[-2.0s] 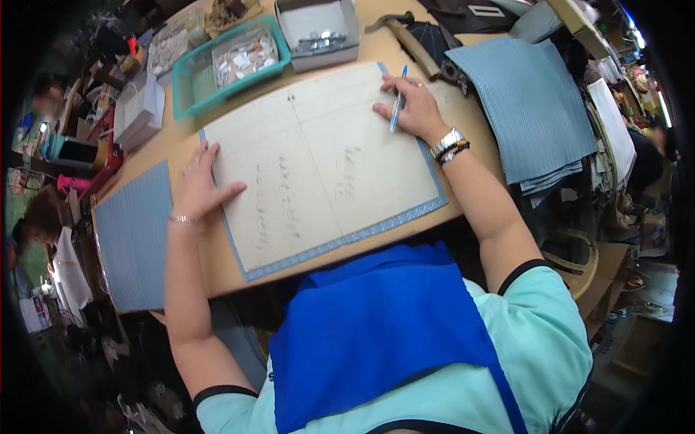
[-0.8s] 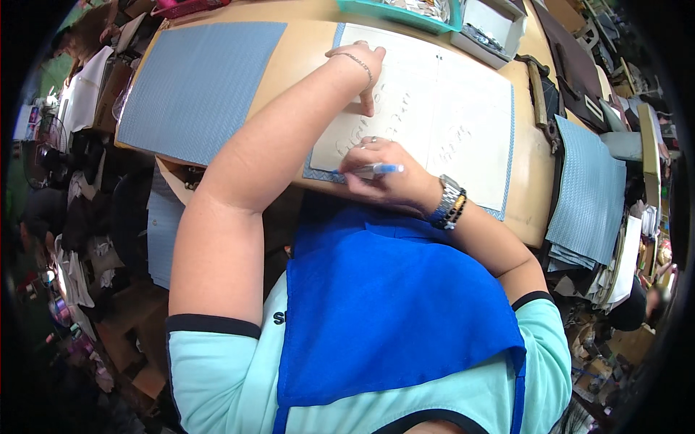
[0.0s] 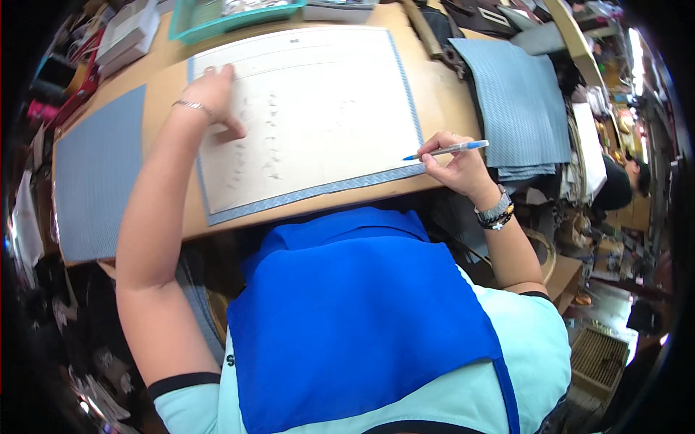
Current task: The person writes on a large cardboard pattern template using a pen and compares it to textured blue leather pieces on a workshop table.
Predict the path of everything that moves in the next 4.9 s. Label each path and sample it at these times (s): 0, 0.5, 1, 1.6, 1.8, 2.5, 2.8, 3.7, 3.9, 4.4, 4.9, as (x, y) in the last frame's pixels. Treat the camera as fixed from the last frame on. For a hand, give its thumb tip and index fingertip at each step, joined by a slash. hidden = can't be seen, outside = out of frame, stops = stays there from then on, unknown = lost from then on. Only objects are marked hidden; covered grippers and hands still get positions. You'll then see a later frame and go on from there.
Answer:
cardboard pattern template: (307, 119) (307, 119) (307, 119) (307, 119) (307, 119) (307, 119) (307, 119) (304, 116) (317, 140) (305, 137) (192, 90)
blue ballpoint pen: (446, 150) (449, 160) (358, 15) (314, 14) (309, 19) (316, 16) (315, 13) (355, 41) (407, 103) (430, 119) (451, 103)
textured blue leather sheet: (317, 191) (317, 191) (317, 191) (317, 191) (317, 191) (317, 191) (317, 191) (317, 191) (317, 191) (317, 191) (375, 113)
left hand: (235, 138)/(229, 73) (232, 137)/(227, 74) (239, 138)/(227, 78) (242, 141)/(227, 78) (242, 141)/(227, 78) (242, 140)/(227, 79) (243, 140)/(227, 79) (242, 153)/(229, 87) (251, 174)/(225, 111) (193, 155)/(191, 135) (122, 185)/(142, 158)
right hand: (423, 158)/(422, 154) (433, 163)/(431, 160) (335, 28)/(336, 28) (302, 28)/(305, 29) (299, 27)/(302, 28) (305, 26)/(308, 28) (305, 26)/(307, 28) (330, 35)/(329, 33) (387, 104)/(393, 88) (406, 119)/(416, 104) (450, 88)/(459, 86)

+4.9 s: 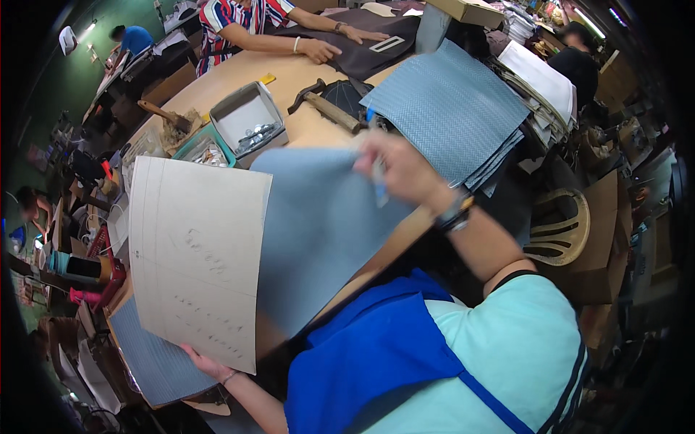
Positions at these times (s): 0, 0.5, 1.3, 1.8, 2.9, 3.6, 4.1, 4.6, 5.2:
cardboard pattern template: (199, 260) (224, 258) (276, 206) (359, 61) (308, 218) (281, 243) (284, 243) (284, 242) (279, 242)
blue ballpoint pen: (377, 174) (479, 119) (403, 159) (487, 104) (425, 167) (380, 191) (342, 161) stops
textured blue leather sheet: (320, 228) (459, 115) (450, 112) stops
textured blue leather sheet: (152, 358) (152, 358) (152, 344) (188, 331) (235, 295) (331, 308) stops
left hand: (180, 341)/(188, 318) (182, 334)/(191, 310) (189, 308)/(171, 305) (212, 308)/(207, 297) (226, 280)/(206, 267) (228, 272)/(203, 260) (223, 276)/(199, 262) unknown
right hand: (367, 163)/(375, 154) (467, 108)/(482, 99) (360, 163)/(361, 165) (461, 78)/(449, 75) (393, 168)/(386, 158) (362, 201)/(360, 179) (328, 176)/(327, 157) stops

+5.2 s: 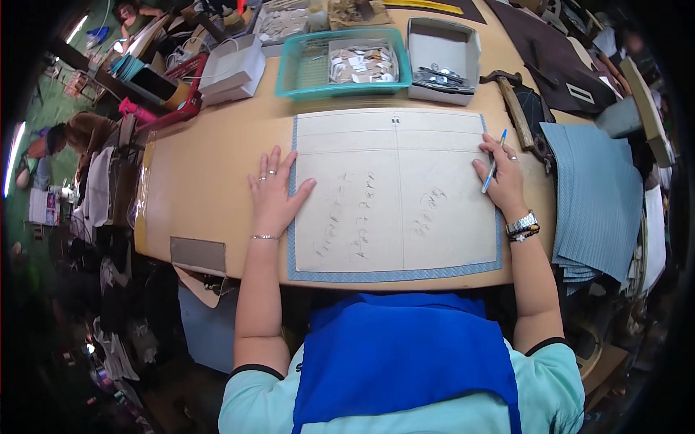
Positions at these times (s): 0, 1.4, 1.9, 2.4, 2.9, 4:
blue ballpoint pen: (494, 162) (492, 159) (404, 228) (355, 271) (413, 266) (511, 194)
left hand: (310, 182)/(291, 154) (330, 180)/(310, 127) (347, 194)/(324, 128) (348, 193)/(323, 129) (343, 190)/(324, 128) (334, 189)/(318, 125)
right hand: (478, 162)/(484, 147) (475, 161)/(484, 146) (392, 229)/(382, 220) (337, 277)/(331, 273) (397, 270)/(392, 268) (486, 199)/(484, 196)

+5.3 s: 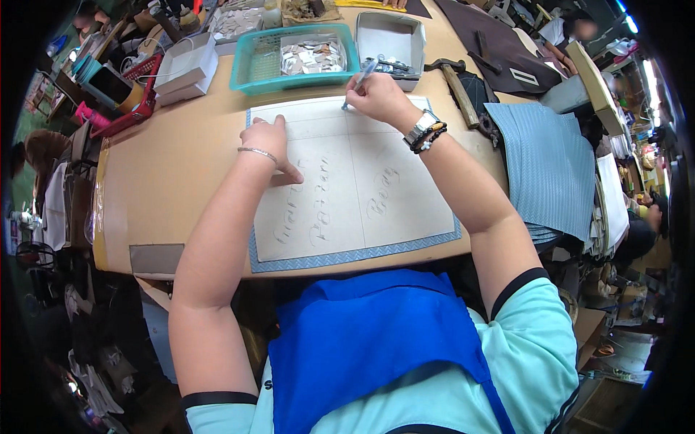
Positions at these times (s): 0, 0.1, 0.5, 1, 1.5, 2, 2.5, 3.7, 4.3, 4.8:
cardboard pattern template: (352, 179) (352, 179) (352, 179) (352, 179) (352, 179) (352, 205) (340, 199) (271, 166) (289, 182) (294, 187)
blue ballpoint pen: (361, 82) (364, 81) (364, 84) (366, 85) (359, 84) (444, 177) (456, 193) (558, 189) (556, 291) hidden
textured blue leather sheet: (358, 255) (358, 255) (358, 255) (358, 255) (358, 255) (358, 255) (358, 255) (539, 174) (552, 171) (552, 171)
left hand: (297, 185)/(273, 121) (297, 186)/(273, 121) (296, 183)/(274, 124) (296, 184)/(275, 121) (298, 186)/(274, 121) (296, 217)/(263, 159) (230, 207)/(232, 190) (177, 211)/(199, 196) (209, 197)/(207, 189) (212, 207)/(207, 199)
right hand: (350, 93)/(352, 94) (352, 92)/(355, 93) (353, 95)/(356, 96) (353, 94)/(357, 97) (349, 95)/(352, 95) (424, 179)/(431, 164) (440, 188)/(446, 177) (545, 177)/(560, 172) (557, 285)/(545, 286) (485, 273)/(478, 274)

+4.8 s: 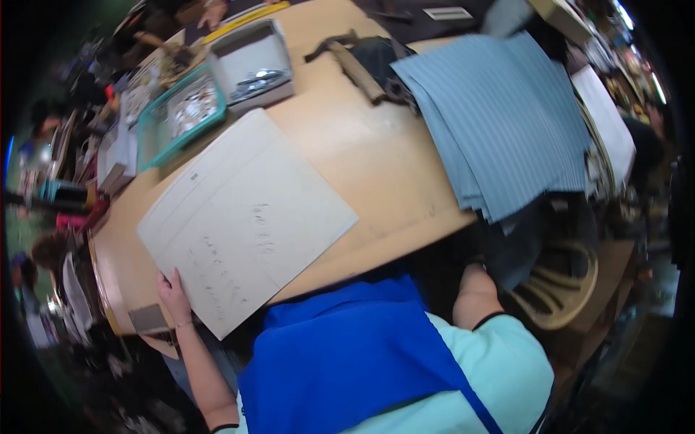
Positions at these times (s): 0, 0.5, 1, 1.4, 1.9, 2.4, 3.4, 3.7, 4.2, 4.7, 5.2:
cardboard pattern template: (241, 222) (244, 221) (248, 219) (246, 216) (246, 218) (251, 212) (242, 227) stops
stack of blue leather sheets: hidden hidden hidden hidden hidden (514, 240) (597, 247) (542, 206) (57, 289) (146, 291) (127, 275)
textured blue leather sheet: hidden hidden hidden hidden hidden hidden hidden hidden hidden (147, 287) (126, 273)
left hand: (171, 267)/(168, 261) (177, 266)/(173, 259) (181, 264)/(176, 259) (181, 261)/(177, 258) (181, 262)/(177, 260) (182, 263)/(176, 259) (293, 309)/(315, 284) (284, 397)/(381, 379) (76, 363)/(56, 328) (130, 349)/(131, 334) (97, 333)/(99, 337)
right hand: (481, 244)/(473, 247) (487, 241)/(479, 243) (485, 236)/(478, 238) (484, 235)/(477, 236) (489, 238)/(482, 237) (541, 234)/(534, 230) (635, 272)/(637, 242) (653, 266)/(650, 159) unknown

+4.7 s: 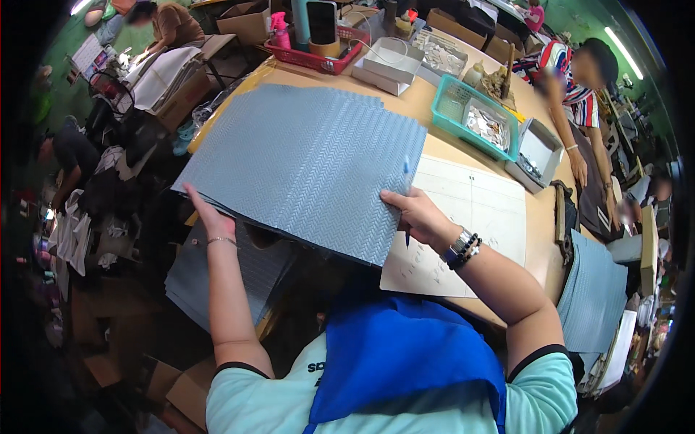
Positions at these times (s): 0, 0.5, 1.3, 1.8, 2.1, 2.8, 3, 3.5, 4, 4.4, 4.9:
cardboard pattern template: (462, 226) (462, 226) (445, 230) (463, 228) (456, 231) (469, 236) (470, 235) (478, 233) (511, 209) (603, 218) (614, 242)
blue ballpoint pen: (407, 203) (426, 200) (520, 267) (518, 263) (533, 260) (547, 254) (557, 278) (528, 278) (577, 305) (591, 324) (605, 344)
stack of blue leather sheets: (304, 168) (287, 132) stops
textured blue leather sheet: (304, 166) (284, 131) (284, 131) (284, 131) (284, 131) (284, 131) (284, 131) (284, 131) (284, 131) (295, 129) (447, 224)
left hand: (198, 181)/(211, 171) (178, 127)/(169, 130) (588, 414)/(591, 375) (425, 242)/(420, 189) (404, 246)/(393, 192) (427, 269)/(416, 215) (421, 306)/(419, 246) (412, 221)/(397, 209) (406, 170)/(399, 151) (369, 163)/(358, 160) (432, 238)/(439, 192)
right hand: (381, 189)/(377, 194) (433, 172)/(400, 191) (504, 260)/(518, 251) (505, 258)/(524, 242) (523, 245)/(526, 233) (539, 241)/(542, 233) (558, 262)/(551, 253) (526, 265)/(536, 252) (570, 273)/(566, 260) (617, 300)/(617, 291) (621, 313)/(622, 308)

